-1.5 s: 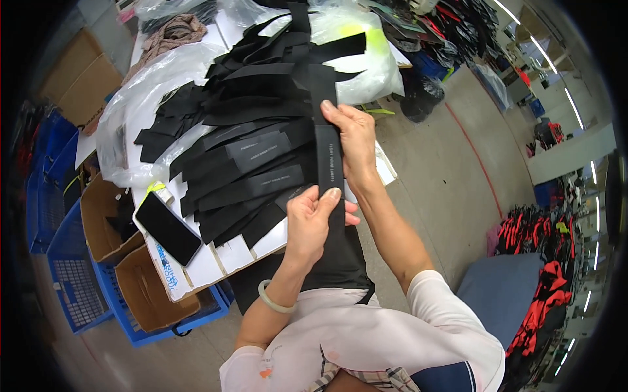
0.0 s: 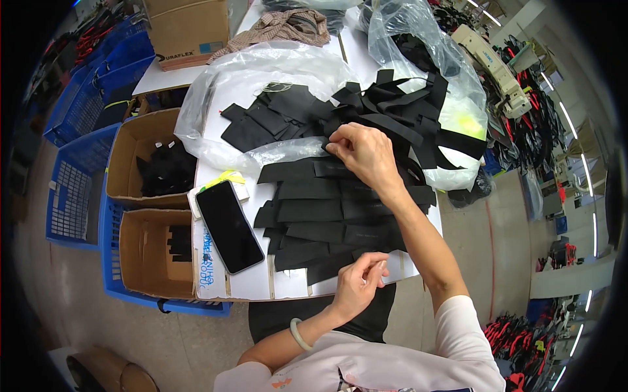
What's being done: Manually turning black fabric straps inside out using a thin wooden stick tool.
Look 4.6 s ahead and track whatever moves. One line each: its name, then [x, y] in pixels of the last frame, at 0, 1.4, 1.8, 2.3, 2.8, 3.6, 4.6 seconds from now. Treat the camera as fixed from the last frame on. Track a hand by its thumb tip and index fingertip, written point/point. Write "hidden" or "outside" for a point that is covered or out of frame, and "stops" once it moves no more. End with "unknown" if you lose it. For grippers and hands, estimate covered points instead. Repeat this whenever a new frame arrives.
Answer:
short black fabric sleeve: hidden [286, 122] [303, 197] [357, 224] [401, 235] [375, 264] [407, 207]
left hand: [382, 264]/[386, 258] [303, 226]/[297, 211] [303, 200]/[314, 195] [353, 227]/[362, 225] [397, 272]/[391, 237] [369, 257]/[375, 252] [406, 243]/[408, 241]
right hand: [332, 147]/[336, 140] [285, 122]/[283, 118] [346, 216]/[340, 190] [388, 249]/[392, 220] [416, 255]/[420, 249] [386, 259]/[388, 268] [413, 237]/[427, 233]

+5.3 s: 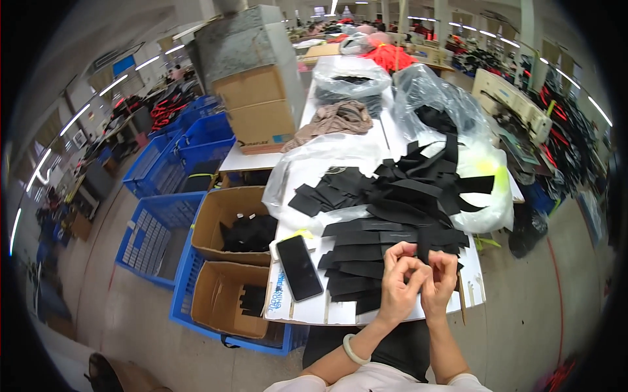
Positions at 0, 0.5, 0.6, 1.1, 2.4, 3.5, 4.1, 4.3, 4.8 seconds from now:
short black fabric sleeve: [425, 245] [417, 251] [413, 257] [410, 258] [395, 301] [405, 290] [400, 323] [401, 320] [417, 314]
left hand: [429, 269]/[426, 270] [407, 271]/[410, 276] [400, 269]/[405, 274] [397, 270]/[403, 277] [373, 271]/[379, 268] [401, 286]/[400, 277] [402, 307]/[402, 307] [405, 307]/[409, 302] [410, 300]/[411, 302]
right hand: [428, 263]/[435, 258] [424, 271]/[435, 261] [421, 274]/[426, 256] [419, 277]/[419, 255] [418, 268]/[417, 257] [413, 292]/[419, 282] [423, 312]/[422, 300] [420, 311]/[424, 304] [419, 306]/[424, 303]

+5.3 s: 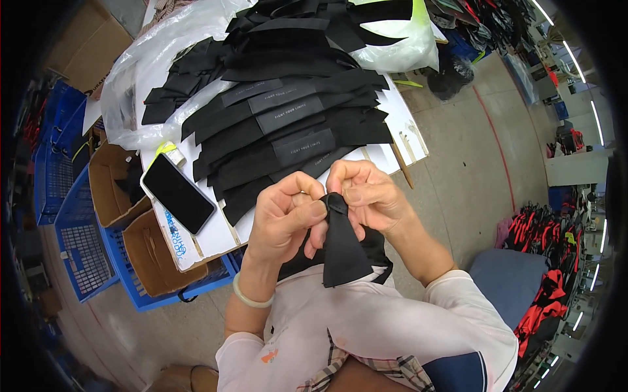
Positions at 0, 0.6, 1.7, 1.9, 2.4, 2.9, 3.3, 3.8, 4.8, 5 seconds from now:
short black fabric sleeve: [341, 241] [352, 239] [284, 196] [277, 198] [309, 199] [278, 160] [273, 171] [279, 176] [273, 172] [281, 171]
left hand: [319, 202]/[322, 199] [326, 194]/[326, 206] [302, 178]/[300, 170] [295, 181]/[294, 175] [328, 187]/[323, 147] [227, 139]/[241, 126] [246, 170]/[238, 145] [239, 146]/[258, 156] [266, 131]/[273, 176] [243, 133]/[268, 167]
right hand: [346, 194]/[339, 192] [345, 205]/[348, 204] [323, 185]/[333, 183] [320, 188]/[329, 187] [336, 174]/[342, 166] [307, 206]/[308, 168] [315, 177]/[289, 169] [296, 187]/[287, 192] [277, 184]/[273, 188] [279, 192]/[275, 201]

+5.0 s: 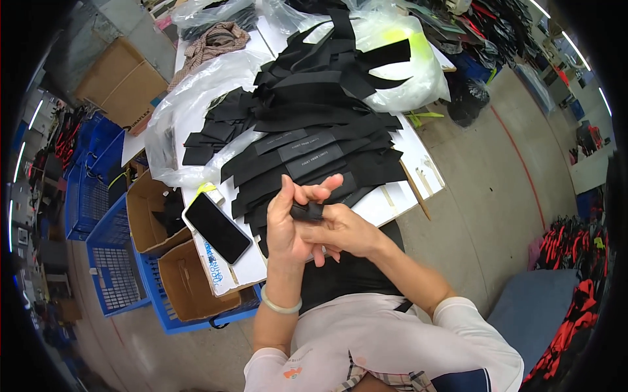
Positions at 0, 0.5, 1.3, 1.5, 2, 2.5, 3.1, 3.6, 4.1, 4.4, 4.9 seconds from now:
short black fabric sleeve: [306, 211] [291, 209] [280, 204] [307, 199] [326, 175] [299, 170] [253, 162] [220, 162] [232, 174] [248, 184] [241, 174]
thin wooden stick: [415, 190] [415, 190] [415, 190] [415, 190] [415, 168] [375, 209] [338, 206] [305, 185] [295, 187] [268, 175] [322, 197]
left hand: [274, 180]/[295, 208] [284, 183]/[306, 199] [285, 173]/[289, 198] [314, 172]/[311, 199] [308, 142]/[324, 171] [281, 138]/[297, 163] [267, 140]/[279, 177] [205, 146]/[238, 128] [242, 144]/[260, 183] [270, 152]/[288, 195] [247, 160]/[279, 192]
right hand: [305, 229]/[302, 236] [307, 217]/[305, 212] [303, 228]/[295, 217] [312, 216]/[304, 204] [434, 206]/[437, 201] [446, 252]/[443, 237] [396, 236]/[388, 221] [381, 219]/[371, 203] [374, 226]/[363, 210] [373, 224]/[362, 207] [398, 240]/[388, 227]

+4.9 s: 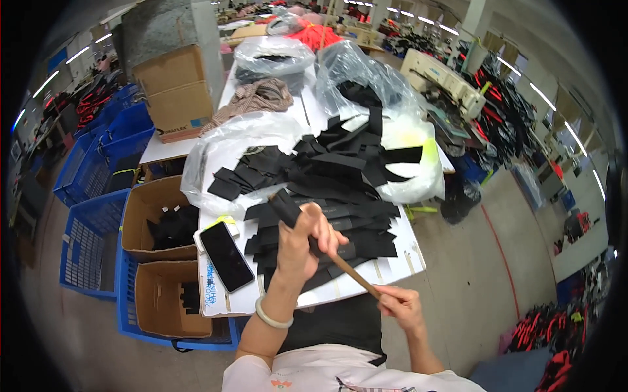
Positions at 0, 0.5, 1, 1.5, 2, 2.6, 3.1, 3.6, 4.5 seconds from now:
short black fabric sleeve: [291, 214] [359, 248] [375, 292] [360, 276] [337, 268] [318, 240] [325, 195] [346, 274] [329, 273]
thin wooden stick: [332, 254] [401, 264] stops
long black fabric strap: hidden hidden hidden hidden hidden [350, 83] [379, 185] [380, 288] [353, 275]
left hand: [303, 205]/[313, 236] [363, 257]/[351, 275] [375, 302]/[383, 308] [363, 286]/[366, 288] [346, 262]/[357, 265] [332, 243]/[335, 234] [343, 196]/[350, 174] [356, 272]/[362, 267] [322, 253]/[336, 251]
right hand: [383, 301]/[377, 289] [411, 285]/[412, 276] [375, 266]/[364, 263] [363, 255]/[368, 256] [360, 205]/[359, 209] [362, 78]/[364, 84] [398, 202]/[413, 196] [373, 280]/[379, 277] [358, 279]/[365, 277]

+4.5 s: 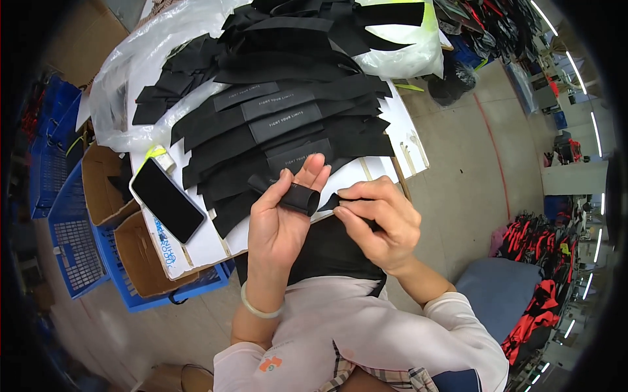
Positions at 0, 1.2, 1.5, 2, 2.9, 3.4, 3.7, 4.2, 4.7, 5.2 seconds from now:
short black fabric sleeve: [297, 198] [219, 179] [224, 183] [239, 198] [317, 246] [329, 252] [330, 239] [333, 254] [339, 256] [323, 257]
long black fabric strap: [332, 204] [279, 214] [283, 213] [300, 238] [345, 229] hidden hidden hidden hidden hidden
left hand: [281, 171]/[303, 161] [235, 157]/[245, 157] [235, 157]/[245, 153] [256, 174]/[276, 182] [359, 257]/[353, 249] [359, 299]/[349, 263] [364, 271]/[341, 222] [368, 264]/[349, 232] [363, 256]/[346, 238] [352, 258]/[329, 245]
right hand: [341, 210]/[351, 208] [297, 230]/[276, 210] [297, 230]/[277, 208] [302, 256]/[302, 229] [328, 264]/[316, 247] [333, 278]/[323, 249] [354, 273]/[347, 223] [357, 260]/[368, 247] [363, 259]/[360, 255] [369, 279]/[359, 257]

